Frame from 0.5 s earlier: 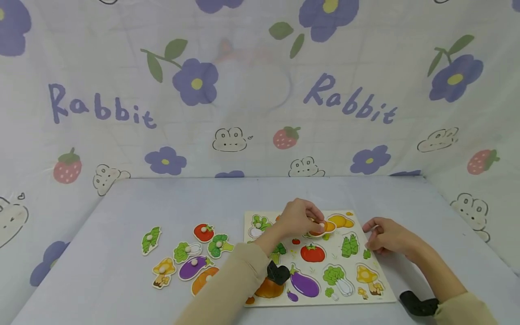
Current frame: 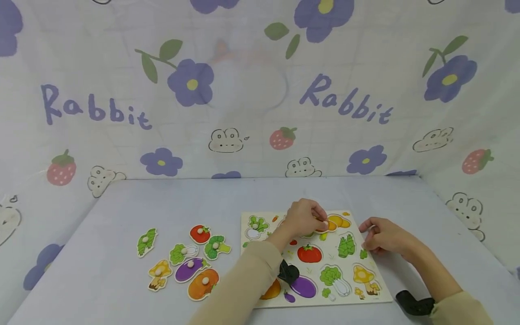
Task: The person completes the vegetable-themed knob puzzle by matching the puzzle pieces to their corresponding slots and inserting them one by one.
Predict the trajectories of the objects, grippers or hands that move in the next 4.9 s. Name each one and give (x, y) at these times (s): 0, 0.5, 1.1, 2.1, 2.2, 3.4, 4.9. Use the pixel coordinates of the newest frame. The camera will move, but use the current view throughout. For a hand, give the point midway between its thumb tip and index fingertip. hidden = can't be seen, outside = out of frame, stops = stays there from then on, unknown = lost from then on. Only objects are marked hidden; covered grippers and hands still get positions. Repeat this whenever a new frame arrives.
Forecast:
orange potato puzzle piece: (326, 226) (332, 221) (338, 222) stops
left hand: (325, 217) (328, 214) (336, 214) (322, 205) (316, 204) (221, 227) (226, 238)

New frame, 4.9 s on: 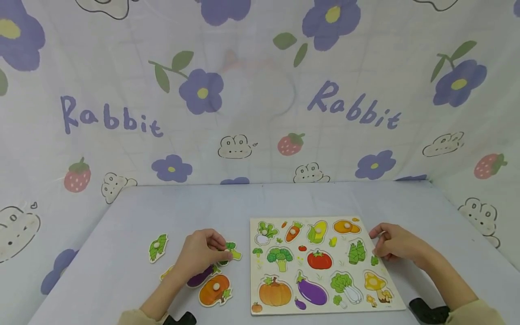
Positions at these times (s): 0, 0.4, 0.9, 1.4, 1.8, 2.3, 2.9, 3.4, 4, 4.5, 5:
green broccoli puzzle piece: (228, 252) (229, 252) (230, 251) (230, 251) (231, 252) (231, 248) (230, 243) (244, 254) (250, 264) (258, 270) (271, 265)
left hand: (235, 243) (236, 243) (236, 242) (236, 242) (237, 242) (237, 240) (236, 237) (249, 244) (255, 253) (263, 258) (274, 255)

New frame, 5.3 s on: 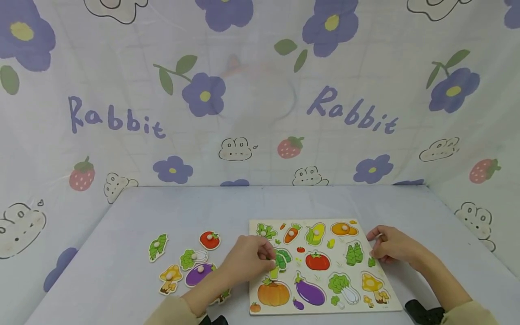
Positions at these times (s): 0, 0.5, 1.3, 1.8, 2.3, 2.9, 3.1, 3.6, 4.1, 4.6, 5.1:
left hand: (278, 252) (282, 245) (282, 247) (244, 228) (212, 228) (218, 232) (218, 233) (219, 232) (216, 232) stops

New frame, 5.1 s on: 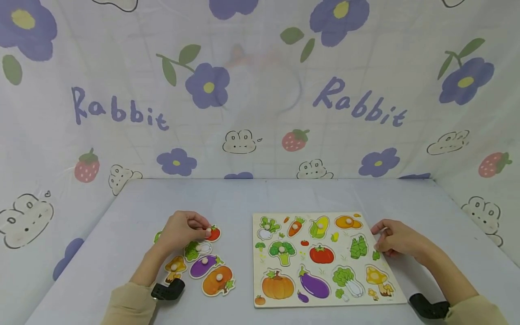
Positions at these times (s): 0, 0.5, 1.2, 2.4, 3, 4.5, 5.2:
red tomato puzzle piece: (211, 233) (211, 230) (223, 226) (304, 241) (319, 251) stops
left hand: (218, 224) (219, 222) (229, 218) (302, 231) (317, 239) (320, 243) (220, 217)

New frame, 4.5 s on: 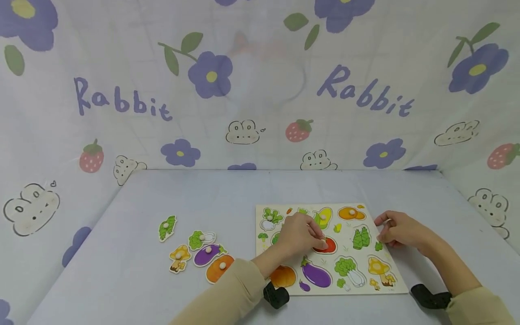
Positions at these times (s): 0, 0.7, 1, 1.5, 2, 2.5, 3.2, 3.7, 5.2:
green pea pod puzzle piece: (167, 227) (167, 227) (167, 227) (167, 227) (167, 227) (161, 226) (163, 226) (158, 225) (229, 213)
left hand: (322, 234) (223, 208) (183, 217) (180, 221) (179, 221) (172, 220) (174, 219) (169, 219) (236, 209)

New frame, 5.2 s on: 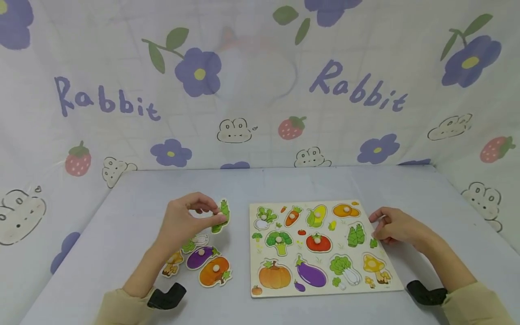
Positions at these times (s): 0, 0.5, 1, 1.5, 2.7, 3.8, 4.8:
green pea pod puzzle piece: (220, 216) (289, 222) (333, 236) (355, 235) stops
left hand: (229, 210) (294, 214) (335, 226) (354, 225) (354, 224) (354, 224) (269, 214)

